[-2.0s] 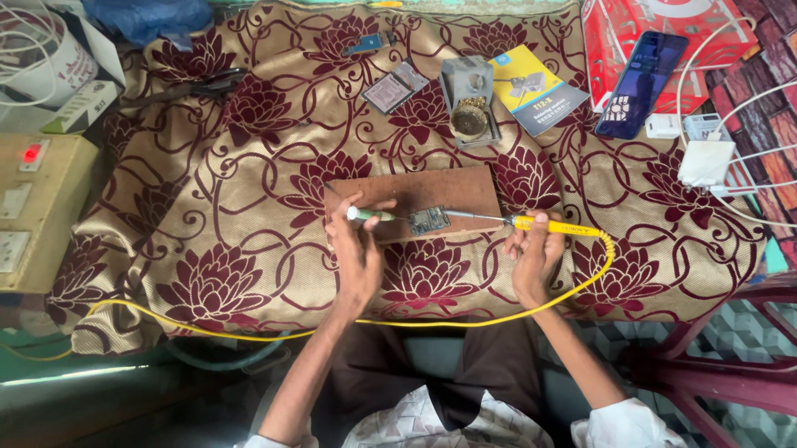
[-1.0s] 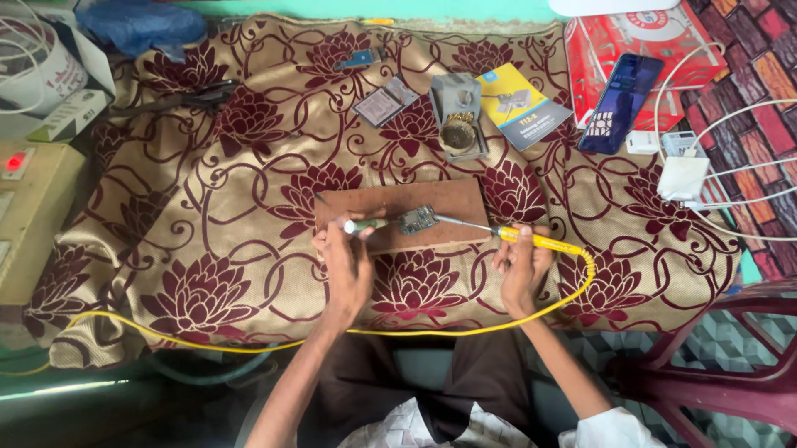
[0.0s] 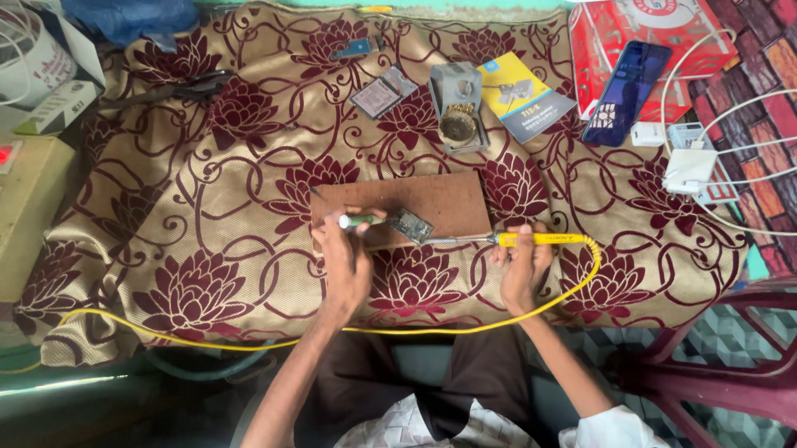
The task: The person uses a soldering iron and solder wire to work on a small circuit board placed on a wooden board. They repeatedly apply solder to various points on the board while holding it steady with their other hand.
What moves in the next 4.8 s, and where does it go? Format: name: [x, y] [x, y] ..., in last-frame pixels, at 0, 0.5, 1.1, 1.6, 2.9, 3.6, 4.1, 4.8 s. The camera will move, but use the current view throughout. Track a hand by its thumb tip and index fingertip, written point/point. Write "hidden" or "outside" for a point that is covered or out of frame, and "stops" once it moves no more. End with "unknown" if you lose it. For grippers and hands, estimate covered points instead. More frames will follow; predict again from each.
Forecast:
yellow soldering iron: [507, 239] [508, 234] [515, 225] [508, 230] [502, 233] [519, 228] [512, 228] [503, 230]
left hand: [352, 235]/[358, 211] [349, 228]/[355, 208] [350, 236]/[355, 210] [349, 233]/[349, 213] [348, 231]/[340, 208] [348, 231]/[343, 206] [352, 228]/[350, 207] [353, 236]/[349, 211]
right hand: [526, 227]/[511, 234] [528, 224]/[513, 228] [536, 225]/[519, 219] [529, 228]/[514, 223] [521, 229]/[507, 227] [547, 227]/[525, 221] [538, 223]/[516, 219] [524, 222]/[506, 221]

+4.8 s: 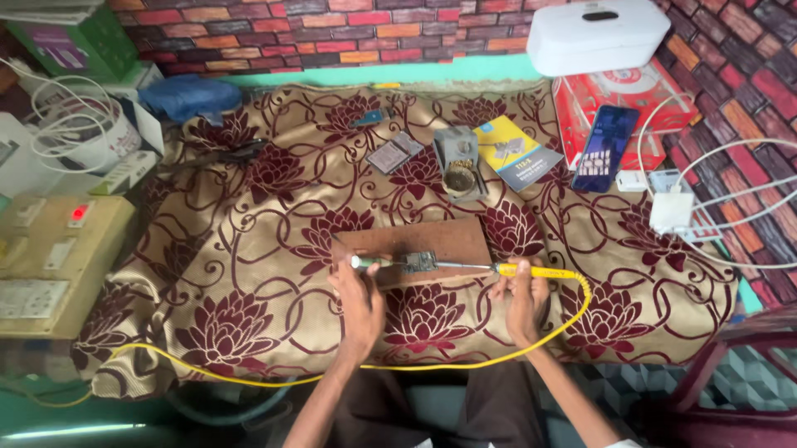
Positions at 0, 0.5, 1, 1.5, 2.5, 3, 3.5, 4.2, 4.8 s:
green and white screwdriver: [375, 263] [382, 264] [393, 258] [384, 245] [375, 264] stops
left hand: [367, 277]/[365, 254] [373, 273]/[378, 262] [386, 261]/[388, 252] [379, 254]/[376, 248] [371, 272]/[372, 267] [371, 273]/[370, 270] [368, 282]/[359, 263] [370, 276]/[366, 272] [373, 280]/[369, 271]
right hand: [526, 261]/[510, 260] [526, 256]/[512, 249] [528, 251]/[512, 243] [534, 254]/[516, 257] [538, 258]/[521, 258] [530, 258]/[515, 259] [518, 259]/[510, 266] [528, 265]/[512, 265] [542, 267]/[524, 268]

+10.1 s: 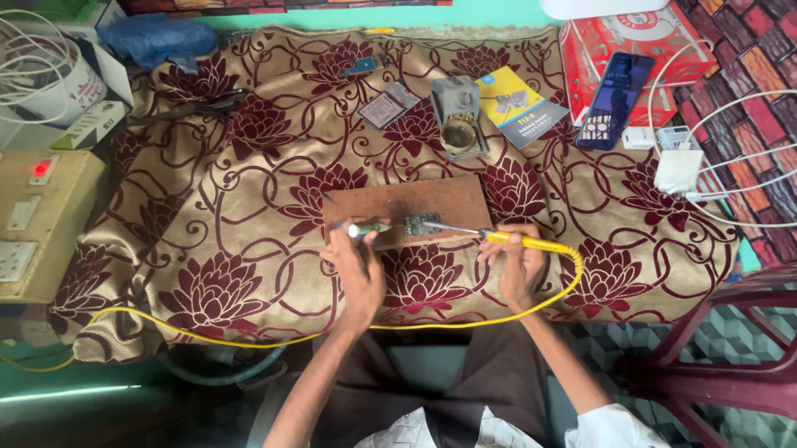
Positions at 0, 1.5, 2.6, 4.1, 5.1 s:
yellow soldering iron: [496, 236] [485, 198] [480, 197] [455, 165] [416, 175]
right hand: [516, 234]/[503, 229] [491, 182]/[489, 194] [485, 180]/[488, 194] [460, 173]/[455, 152] [418, 184]/[395, 156]

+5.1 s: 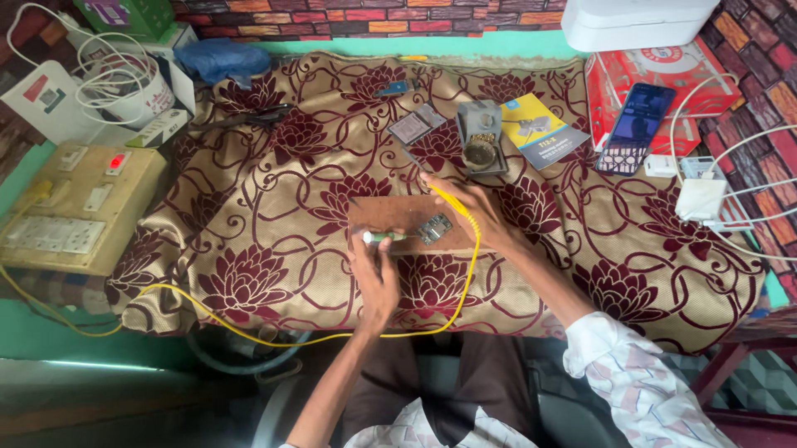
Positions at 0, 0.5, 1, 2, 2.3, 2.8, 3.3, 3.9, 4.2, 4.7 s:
yellow soldering iron: [436, 188] [481, 184] [481, 220] [498, 219] [500, 221] [496, 238] [519, 249] [520, 228] [534, 244] [528, 249]
green and white screwdriver: [387, 236] [351, 226] [359, 189] [396, 218] [425, 212] [405, 223] [412, 223] [411, 226] [405, 226] [400, 229]
left hand: [385, 242]/[379, 234] [350, 229]/[348, 220] [349, 180]/[353, 179] [382, 227]/[391, 210] [411, 222]/[420, 207] [389, 236]/[402, 222] [399, 235]/[409, 222] [398, 235]/[413, 224] [393, 237]/[402, 224] [389, 240]/[401, 228]
right hand: [438, 196]/[417, 169] [488, 196]/[480, 173] [471, 241]/[471, 222] [482, 234]/[490, 216] [483, 241]/[492, 219] [487, 244]/[492, 235] [522, 258]/[525, 242] [529, 238]/[528, 227] [558, 240]/[537, 238] [547, 240]/[528, 245]

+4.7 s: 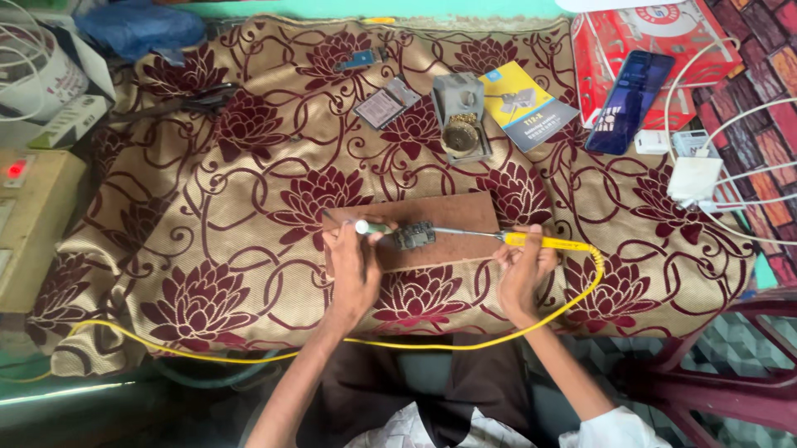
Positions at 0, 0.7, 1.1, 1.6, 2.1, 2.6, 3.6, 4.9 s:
yellow soldering iron: [514, 239] [518, 245] [534, 165] [515, 156] [520, 230] [501, 236] [504, 239] [468, 201]
right hand: [534, 229]/[514, 234] [538, 232]/[522, 238] [546, 168]/[544, 158] [517, 156]/[517, 150] [553, 219]/[525, 222] [524, 235]/[509, 228] [524, 229]/[512, 237] [453, 190]/[469, 211]

